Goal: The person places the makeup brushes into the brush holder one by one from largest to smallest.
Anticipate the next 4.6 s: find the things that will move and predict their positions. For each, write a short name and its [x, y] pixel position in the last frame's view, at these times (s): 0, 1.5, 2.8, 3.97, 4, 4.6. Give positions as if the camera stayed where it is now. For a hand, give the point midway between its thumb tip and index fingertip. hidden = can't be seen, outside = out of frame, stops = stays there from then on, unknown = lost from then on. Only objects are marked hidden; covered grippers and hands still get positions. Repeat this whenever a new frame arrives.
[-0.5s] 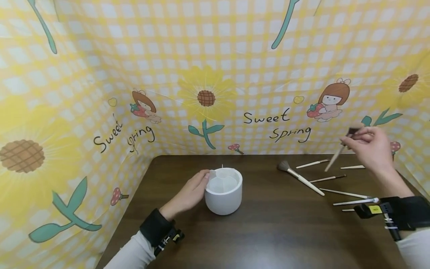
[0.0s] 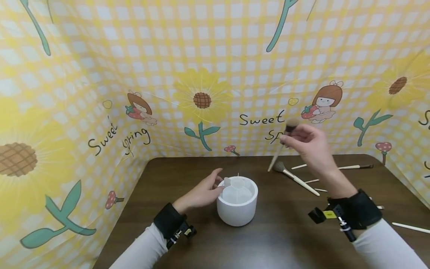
medium brush with tan bristles: [282, 145] [236, 171] stops
large fluffy powder brush: [296, 179] [296, 179] [281, 144] [242, 168] stops
left hand: [217, 176] [229, 184] [223, 186] [225, 183] stops
right hand: [277, 138] [276, 156] [271, 141] [234, 170] [234, 171] [251, 165]

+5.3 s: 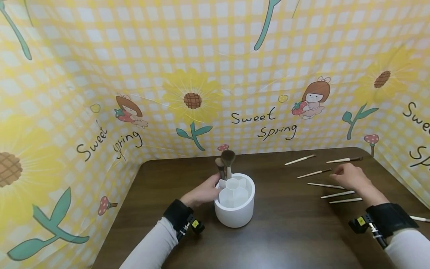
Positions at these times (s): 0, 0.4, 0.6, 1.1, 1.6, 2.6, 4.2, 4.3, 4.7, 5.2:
white round brush holder: [234, 202] [234, 202] [234, 202] [234, 202] [237, 202] [244, 201] stops
short thin dark-tipped brush: [315, 173] [315, 173] [310, 176] [307, 183] [288, 144] [248, 168] [257, 176] stops
small cream brush with olive tip: [300, 160] [300, 160] [300, 160] [300, 160] [300, 160] [300, 160] [299, 169] [301, 171] [293, 164] [267, 138]
left hand: [222, 182] [224, 183] [223, 184] [224, 185] [226, 182] [232, 182] stops

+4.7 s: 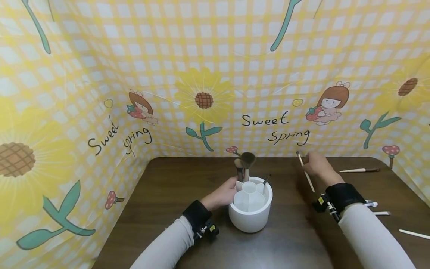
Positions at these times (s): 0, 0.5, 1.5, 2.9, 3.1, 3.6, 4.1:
small cream brush with olive tip: [305, 171] [279, 143] [265, 173] stops
slim brush with brown tip: [360, 170] [360, 170] [360, 170] [334, 181] [327, 183] [310, 184] [301, 167]
right hand: [298, 166] [273, 140] [260, 164] [325, 175] [318, 176] [303, 176] [293, 165]

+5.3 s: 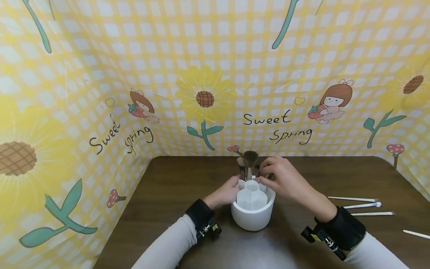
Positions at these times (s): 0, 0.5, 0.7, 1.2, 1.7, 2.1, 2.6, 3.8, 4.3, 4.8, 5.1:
thin cream detail brush: [353, 199] [353, 199] [353, 199] [347, 197] [313, 192] [302, 166] [279, 175] [263, 175] stops
long cream eyeshadow brush: [420, 235] [420, 235] [420, 235] [420, 235] [420, 235] [420, 235] [420, 235] [420, 235] [380, 200] [352, 175] [338, 163]
right hand: [251, 179] [287, 164] [320, 172] [343, 190] [307, 184] [292, 161] [271, 175] unknown

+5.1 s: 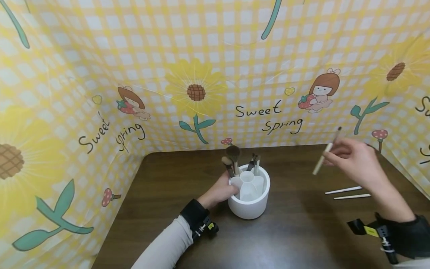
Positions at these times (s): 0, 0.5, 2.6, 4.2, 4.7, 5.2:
long cream eyeshadow brush: [327, 151] [273, 157] [259, 165] stops
thin cream brush with pinkish tip: [356, 197] [356, 197] [365, 200] [266, 180] stops
right hand: [317, 152] [264, 160] [350, 181] [306, 164] [343, 188] [334, 181]

